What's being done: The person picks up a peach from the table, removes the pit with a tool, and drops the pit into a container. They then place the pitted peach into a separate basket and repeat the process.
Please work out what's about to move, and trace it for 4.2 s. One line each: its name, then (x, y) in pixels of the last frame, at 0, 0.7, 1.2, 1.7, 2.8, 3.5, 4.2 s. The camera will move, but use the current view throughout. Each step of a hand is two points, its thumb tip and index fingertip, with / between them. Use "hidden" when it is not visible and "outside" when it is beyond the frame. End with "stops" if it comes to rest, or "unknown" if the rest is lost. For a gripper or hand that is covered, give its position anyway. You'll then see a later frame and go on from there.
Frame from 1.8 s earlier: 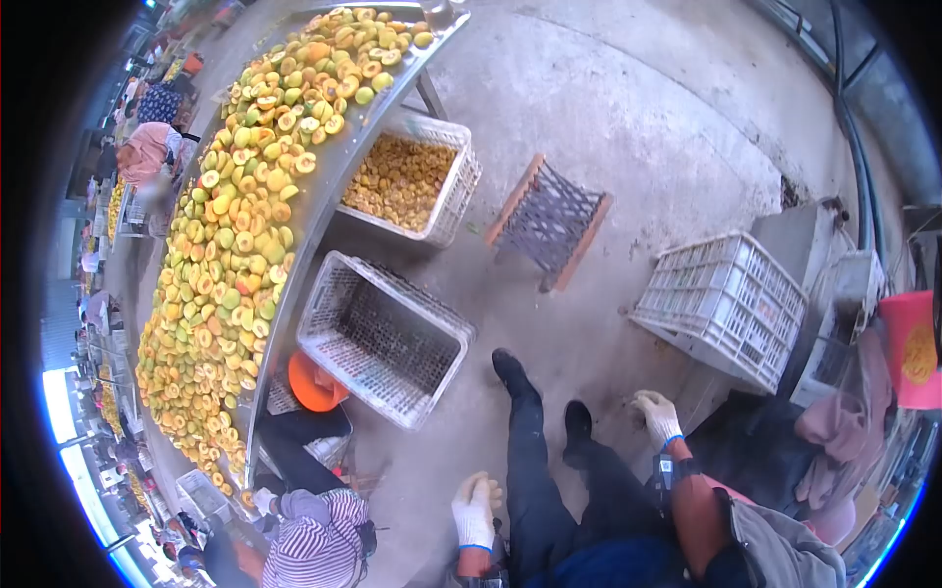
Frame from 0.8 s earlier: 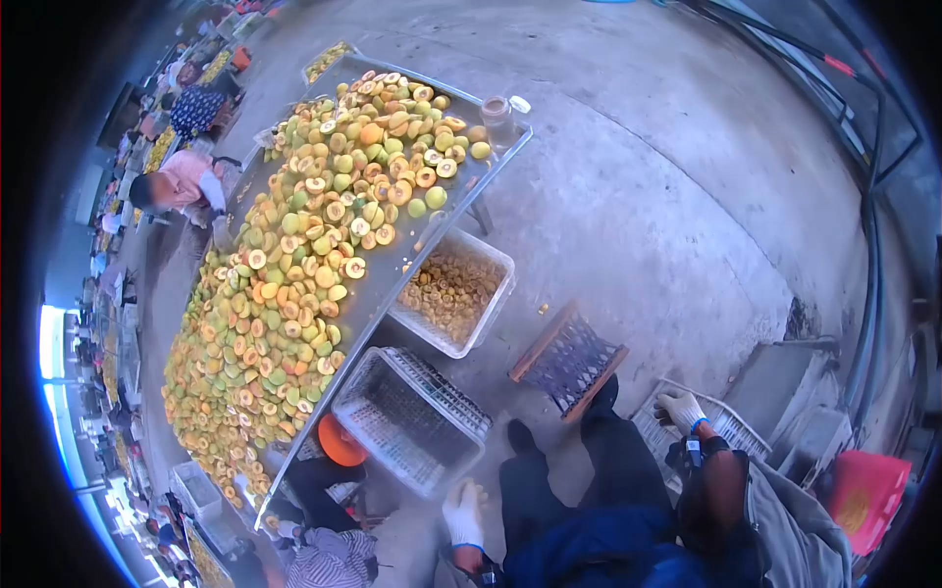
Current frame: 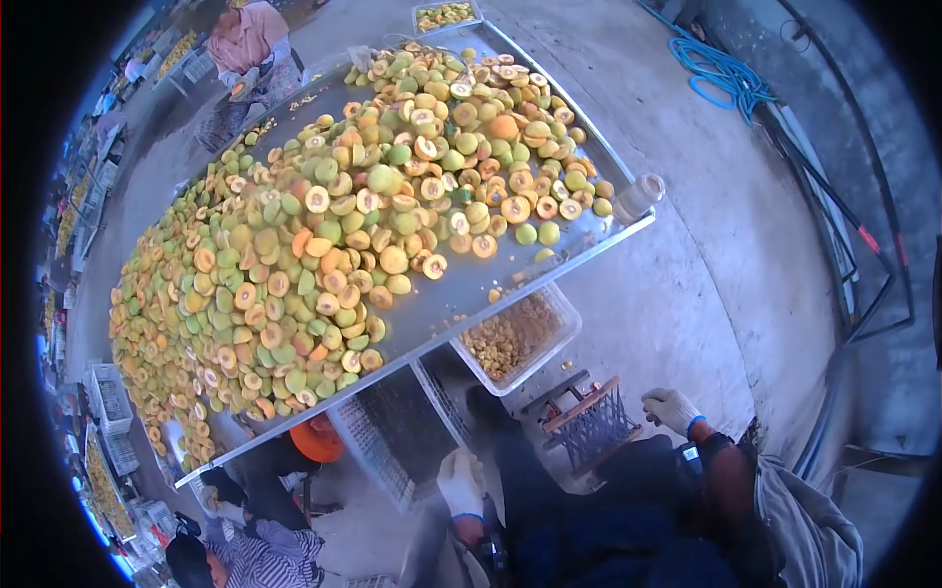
left hand: (461, 455)/(464, 450) (497, 379)/(499, 380) (565, 329)/(558, 328) (525, 319)/(517, 312) (540, 321)/(537, 317) (511, 314)/(501, 309) (487, 255)/(471, 253)
right hand: (648, 403)/(644, 402) (573, 316)/(567, 315) (573, 391)/(569, 391) (548, 399)/(545, 396) (541, 388)/(535, 384) (523, 281)/(526, 272) (525, 286)/(522, 273)

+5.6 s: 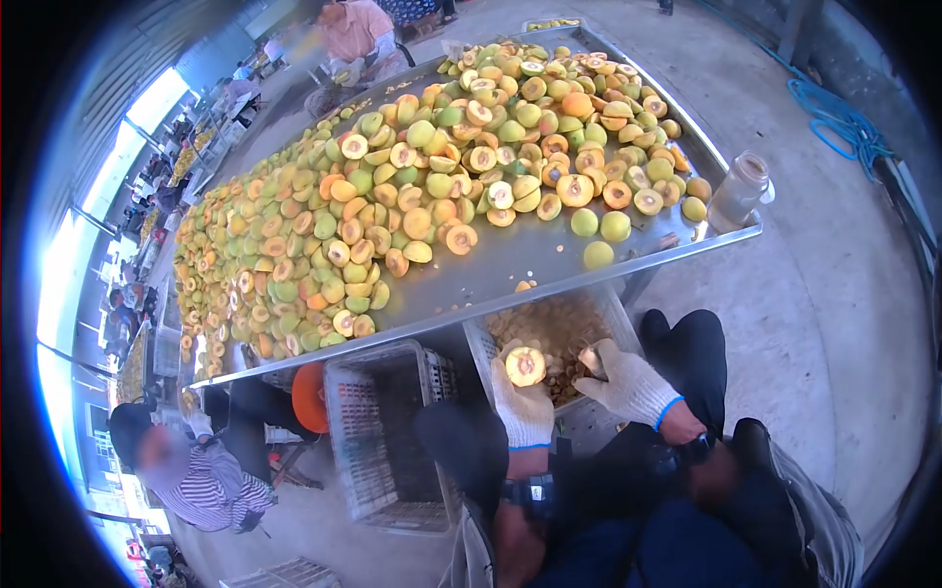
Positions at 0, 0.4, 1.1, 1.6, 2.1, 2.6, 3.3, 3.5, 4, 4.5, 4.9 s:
small metal pitting tool: (589, 360) (566, 358) (554, 371) (547, 375) (555, 375) (558, 379) (575, 355) (572, 352) (584, 362) (578, 264) (554, 296)
yellow peach half: (525, 366) (533, 360) (538, 364) (530, 361) (544, 361) (552, 366) (458, 440) (433, 458) stops
yellow-green peach half: (364, 326) (364, 326) (364, 326) (364, 326) (364, 326) (364, 326) (364, 326) (364, 326) (398, 285) (516, 277) (537, 303)
left hand: (493, 360)/(515, 342) (501, 349)/(525, 332) (502, 349)/(529, 337) (500, 340)/(534, 342) (515, 328)/(559, 353) (528, 327)/(566, 359) (341, 388)/(350, 387) (334, 368)/(330, 369) (409, 294)/(387, 286) (519, 292)/(511, 268) (530, 304)/(527, 282)
right hand: (581, 383)/(600, 364) (569, 375)/(574, 354) (552, 382)/(561, 358) (542, 381)/(546, 369) (554, 380)/(568, 408) (560, 384)/(578, 408) (575, 357)/(585, 380) (572, 350)/(582, 383) (579, 379)/(590, 367) (571, 266)/(569, 278) (555, 296)/(550, 287)

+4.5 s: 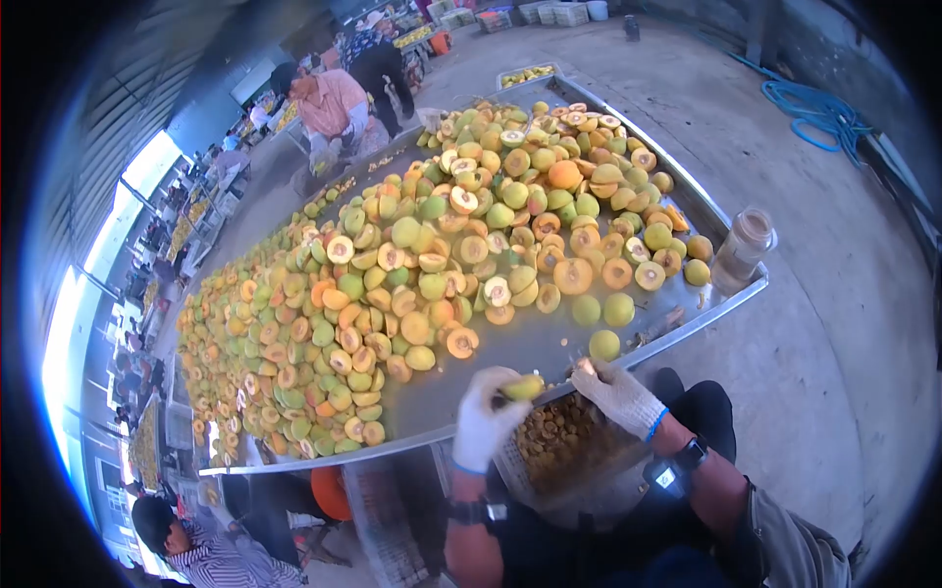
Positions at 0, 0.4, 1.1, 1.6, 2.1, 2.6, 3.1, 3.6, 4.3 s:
small metal pitting tool: (583, 365) (561, 408) (560, 472) (574, 475) (582, 484) (581, 497) (574, 473) (616, 418) (624, 422)
yellow-green peach half: (521, 388) (545, 419) (540, 467) (558, 471) (570, 473) (574, 489) (508, 466) hidden hidden
green-skinned peach half: (603, 345) (603, 345) (603, 345) (603, 345) (603, 345) (603, 345) (603, 345) (603, 345) (570, 401)
left hand: (525, 406)/(515, 381) (537, 425)/(533, 397) (488, 465)/(527, 437) (513, 464)/(547, 444) (531, 445)/(566, 447) (539, 458)/(583, 480) (515, 457)/(503, 443) (528, 381)/(511, 372) (567, 396)/(572, 373)
right hand: (576, 378)/(575, 384) (562, 415)/(556, 401) (559, 486)/(567, 470) (575, 487)/(582, 466) (578, 499)/(577, 494) (585, 506)/(585, 525) (576, 477)/(591, 502) (609, 429)/(602, 450) (627, 432)/(621, 440)

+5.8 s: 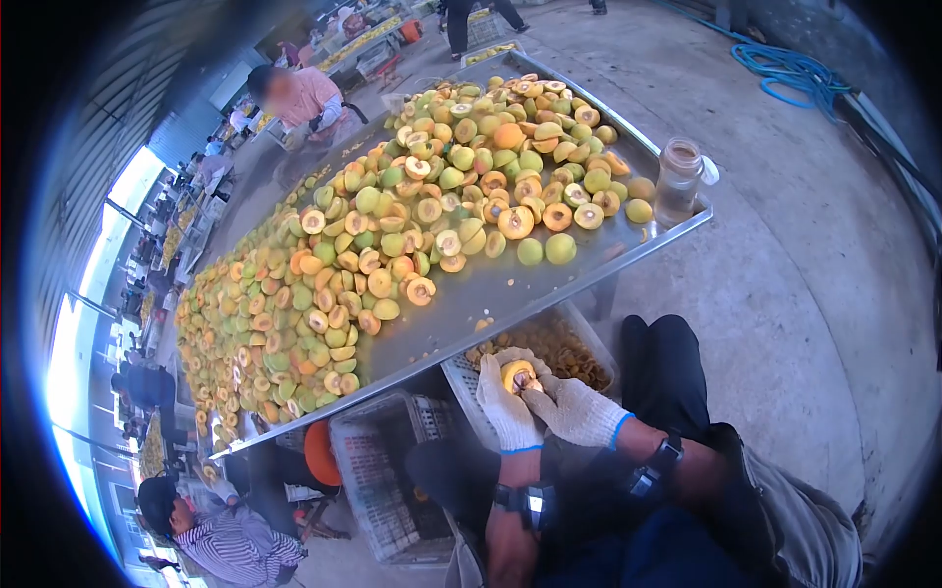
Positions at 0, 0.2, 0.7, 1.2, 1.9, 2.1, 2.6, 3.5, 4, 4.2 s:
small metal pitting tool: (531, 385) (532, 387) (534, 388) (536, 388) (542, 393) (540, 399) (532, 392) (542, 389) (560, 374) (570, 365)
green-skinned peach half: (518, 376) (517, 378) (524, 376) (526, 377) (540, 380) (542, 385) (512, 373) (528, 382) (516, 363) hidden
left hand: (483, 360)/(515, 356) (482, 357)/(519, 358) (494, 351)/(527, 357) (493, 356)/(527, 359) (522, 351)/(554, 371) (529, 356)/(555, 382) (482, 348)/(513, 350) (539, 388)/(511, 369) (523, 367)/(500, 351) (489, 344)/(463, 328)
right hand: (529, 394)/(533, 389) (528, 392)/(534, 408) (533, 399)/(536, 419) (533, 393)/(534, 400) (544, 394)/(559, 427) (546, 396)/(562, 421) (537, 398)/(558, 419) (546, 402)/(546, 388) (562, 389)/(568, 384) (570, 378)/(575, 375)

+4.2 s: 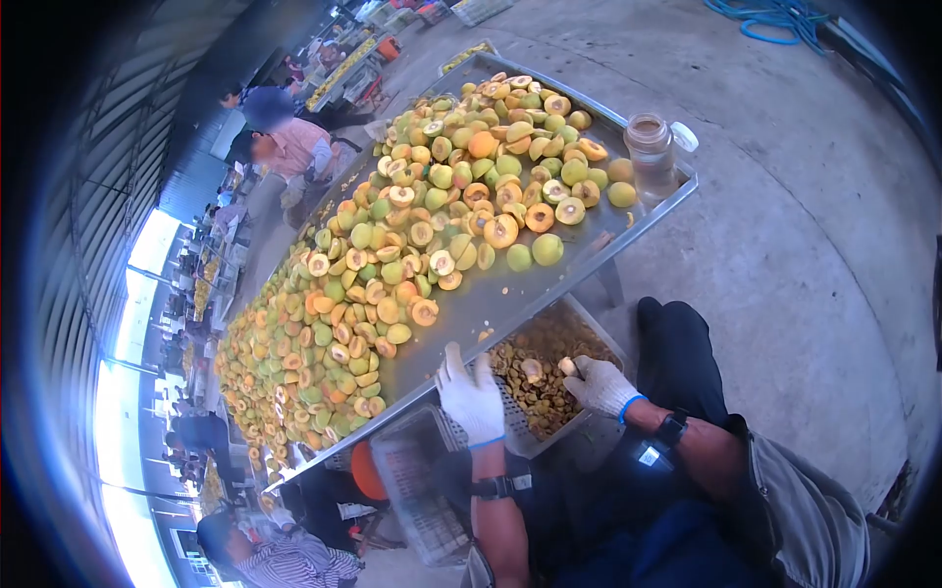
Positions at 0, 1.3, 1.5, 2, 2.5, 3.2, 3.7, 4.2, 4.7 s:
small metal pitting tool: (568, 366) (536, 370) (537, 373) (528, 390) (529, 395) (535, 405) (541, 407) (539, 405) (554, 371)
green-skinned peach half: (518, 257) (501, 359) (510, 379) (508, 391) (511, 390) (520, 396) (524, 400) (505, 397) hidden
left hand: (480, 359)/(453, 347) (474, 350)/(496, 329) (485, 367)/(505, 347) (478, 381)/(504, 361) (478, 380)/(506, 366) (494, 374)/(530, 382) (518, 382)/(548, 395) (476, 377)/(506, 379) (382, 423)/(375, 422)
right hand: (568, 379)/(576, 374) (540, 381)/(544, 384) (531, 391)/(542, 389) (527, 404)/(534, 392) (524, 405)/(534, 390) (531, 411)/(556, 443) (538, 417)/(565, 437) (543, 404)/(562, 433) (555, 375)/(566, 406)

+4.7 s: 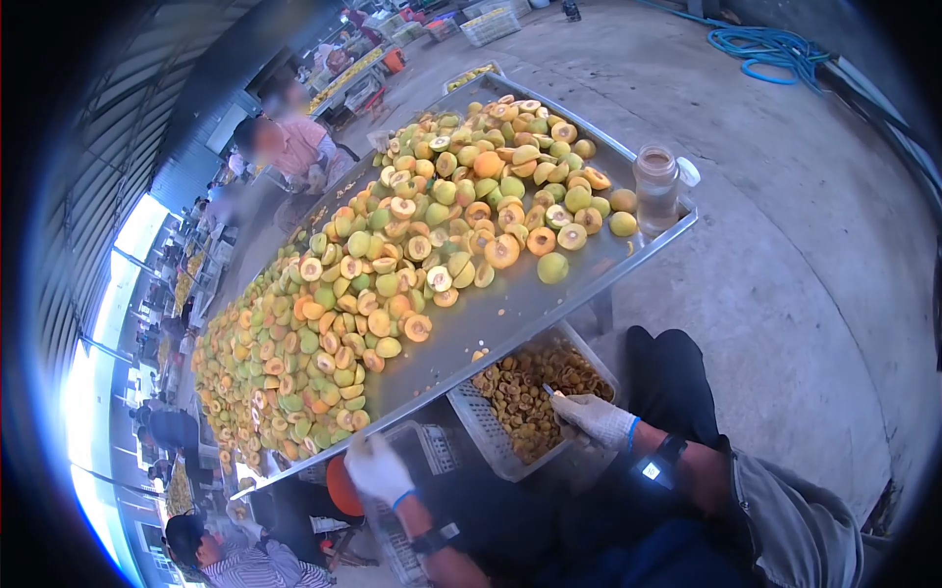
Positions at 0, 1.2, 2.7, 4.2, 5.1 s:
small metal pitting tool: (553, 392) (560, 386) (534, 408) (540, 409) (524, 303)
large yellow-green peach half: (552, 268) (518, 385) (518, 402) (523, 400) (499, 417)
left hand: (371, 437)/(362, 436) (495, 403)/(501, 363) (485, 389)/(511, 379) (497, 385)/(521, 377) (462, 404)/(490, 390)
right hand: (555, 396)/(563, 427) (557, 403)/(559, 405) (528, 420)/(540, 406) (538, 424)/(541, 423) (530, 312)/(531, 302)

